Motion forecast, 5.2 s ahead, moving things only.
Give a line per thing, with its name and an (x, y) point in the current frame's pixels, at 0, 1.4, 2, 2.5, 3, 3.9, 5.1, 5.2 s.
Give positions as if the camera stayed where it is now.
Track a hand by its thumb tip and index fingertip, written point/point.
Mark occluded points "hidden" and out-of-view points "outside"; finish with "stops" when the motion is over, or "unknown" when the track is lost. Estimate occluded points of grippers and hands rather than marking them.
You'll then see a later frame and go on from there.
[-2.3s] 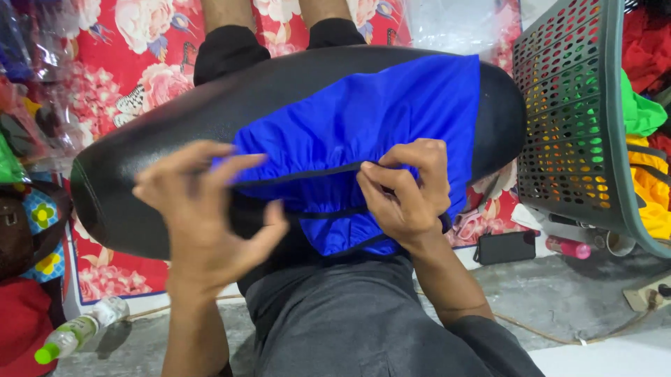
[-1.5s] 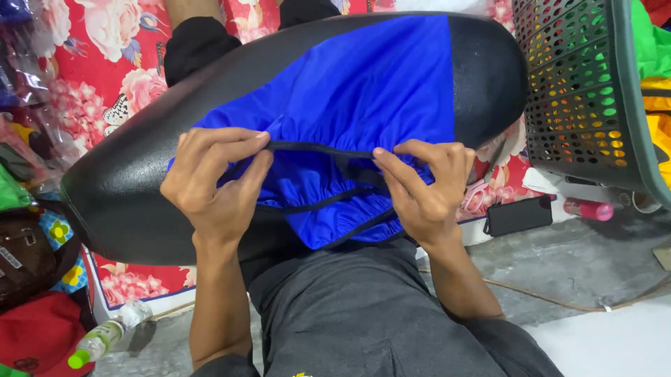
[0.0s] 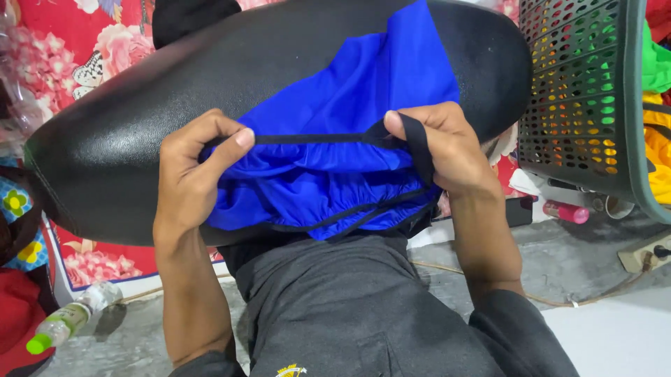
blue fabric seat cover with black elastic trim: (341, 136) (314, 121) (325, 122) (315, 122) (314, 128) (306, 130) (300, 129) (300, 132)
left hand: (247, 139)/(249, 149) (337, 172)/(315, 149) (246, 153)/(257, 177) (299, 174)/(304, 157) (247, 156)/(252, 163) (310, 216)/(269, 160) (251, 141)/(256, 156) (280, 151)/(288, 143)
right hand: (396, 121)/(380, 133) (414, 156)/(413, 172) (462, 130)/(458, 143) (400, 172)/(402, 153) (436, 129)/(433, 142) (417, 154)/(429, 155) (466, 115)/(460, 127) (425, 130)/(428, 136)

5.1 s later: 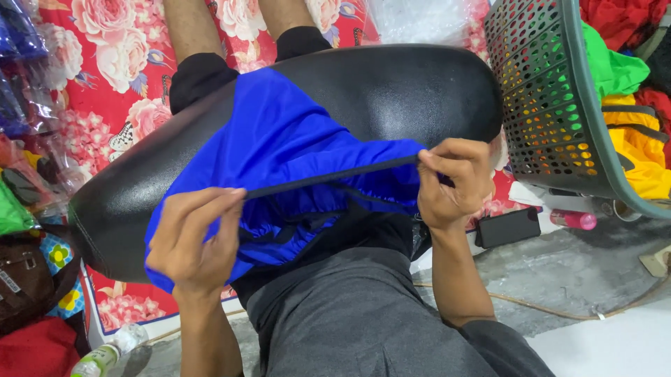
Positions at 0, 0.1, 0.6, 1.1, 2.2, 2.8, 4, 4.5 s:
blue fabric seat cover with black elastic trim: (278, 168) (278, 170) (283, 174) (280, 166) (286, 163) (281, 163) (288, 165) (288, 149)
left hand: (237, 182)/(241, 194) (261, 188)/(266, 181) (229, 171)/(236, 195) (258, 196)/(261, 187) (267, 160)/(275, 178) (301, 192)/(306, 183) (193, 177)/(216, 174) (326, 176)/(325, 167)
right hand: (426, 141)/(421, 151) (391, 157)/(393, 162) (397, 145)/(400, 159) (383, 197)/(373, 181) (407, 166)/(405, 180) (379, 166)/(382, 167) (389, 161)/(395, 173) (395, 166)/(409, 165)

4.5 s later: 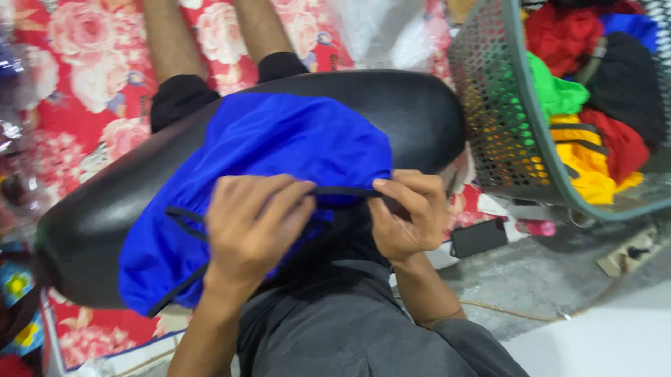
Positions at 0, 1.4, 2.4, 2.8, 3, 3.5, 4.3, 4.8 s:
blue fabric seat cover with black elastic trim: (273, 168) (264, 186) (269, 184) (273, 180) (283, 188) (274, 179) (308, 193) (300, 216)
left hand: (307, 192)/(307, 183) (259, 226)/(255, 227) (232, 200)/(234, 201) (228, 217)/(224, 206) (176, 232)/(205, 237) (311, 215)/(320, 205) (182, 244)/(177, 274) (184, 227)/(191, 244)
right hand: (370, 183)/(383, 181) (370, 221)/(366, 216) (392, 173)/(388, 179) (364, 205)/(367, 194) (378, 206)/(389, 213) (354, 205)/(362, 211) (433, 185)/(425, 191) (410, 182)/(405, 190)

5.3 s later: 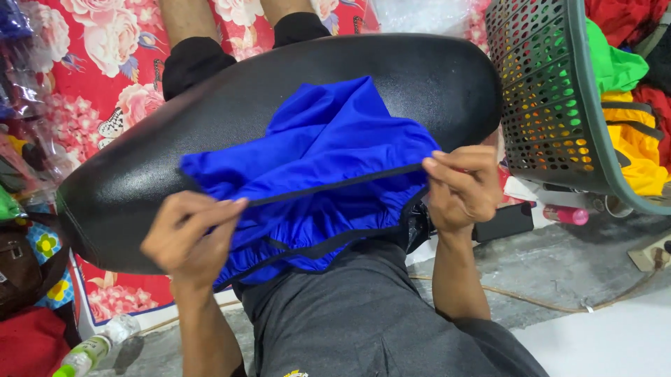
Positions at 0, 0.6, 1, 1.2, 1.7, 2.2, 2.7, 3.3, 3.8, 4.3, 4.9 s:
blue fabric seat cover with black elastic trim: (320, 180) (311, 174) (310, 174) (309, 175) (297, 173) (294, 167) (300, 167) (308, 157) stops
left hand: (242, 198)/(234, 202) (294, 177)/(289, 174) (281, 180)/(282, 182) (266, 179)/(272, 186) (272, 189)/(281, 190) (283, 193)/(269, 173) (257, 160)/(262, 180) (232, 215)/(223, 235) (182, 199)/(187, 212) (210, 193)/(211, 207) (202, 193)/(202, 196)
right hand: (424, 160)/(426, 163) (371, 184)/(372, 176) (395, 164)/(386, 179) (403, 159)/(398, 177) (363, 166)/(363, 158) (354, 167)/(348, 179) (339, 187)/(338, 181) (409, 159)/(405, 163) (410, 147)/(408, 152) (404, 147)/(407, 152) (404, 147)/(406, 151)

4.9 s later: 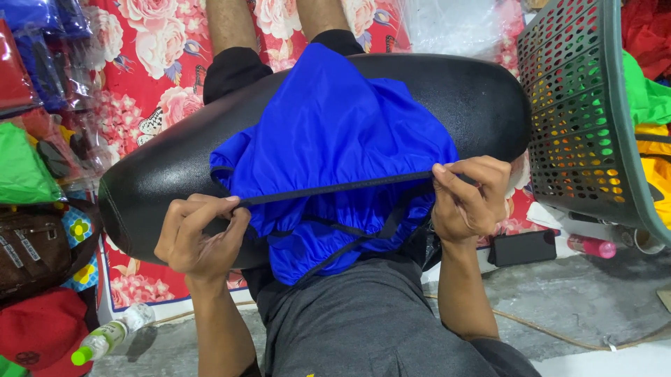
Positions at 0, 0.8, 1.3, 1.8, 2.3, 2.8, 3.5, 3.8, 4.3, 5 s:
blue fabric seat cover with black elastic trim: (333, 165) (330, 172) (328, 171) (321, 164) (327, 156) (332, 159) (331, 159) (325, 155) (319, 156) (295, 159)
left hand: (232, 190)/(233, 192) (243, 187)/(252, 202) (269, 205)/(267, 201) (248, 197)/(256, 187) (324, 174)/(329, 168) (315, 169)/(318, 171) (271, 187)/(275, 200) (256, 180)/(258, 194) (289, 169)/(294, 171) (272, 161)/(276, 160)
right hand: (432, 161)/(434, 166) (421, 163)/(416, 180) (410, 169)/(406, 173) (372, 187)/(376, 195) (399, 211)/(401, 192) (410, 192)/(411, 183) (466, 175)/(467, 184) (456, 160)/(454, 160) (396, 167)/(383, 165) (346, 182)/(341, 182)

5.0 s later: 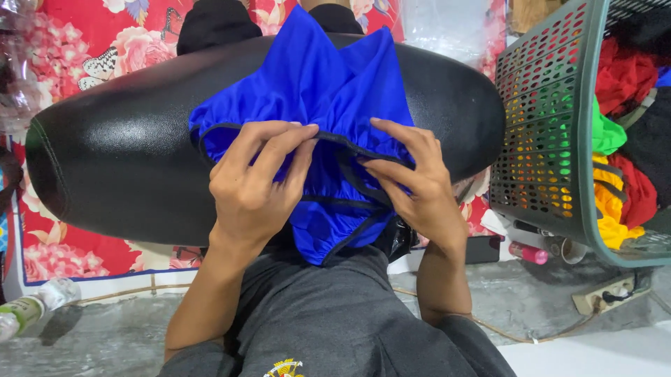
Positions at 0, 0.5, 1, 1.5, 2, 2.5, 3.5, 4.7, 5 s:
blue fabric seat cover with black elastic trim: (325, 131) (308, 135) (319, 138) (320, 137) (325, 138) (317, 151) (331, 141) (319, 130) (329, 136)
left hand: (305, 128)/(314, 127) (300, 121)/(304, 124) (315, 146)/(310, 151) (313, 145)/(310, 145) (289, 144)/(294, 137) (225, 133)/(226, 129) (276, 145)/(278, 145) (307, 180)/(306, 173) (264, 139)/(265, 167)
right hand: (367, 164)/(362, 164) (356, 175)/(340, 173) (468, 133)/(413, 138) (401, 172)/(414, 141) (420, 158)/(428, 157) (406, 163)/(416, 167) (450, 157)/(460, 159) (407, 191)/(411, 172) (461, 156)/(450, 175)

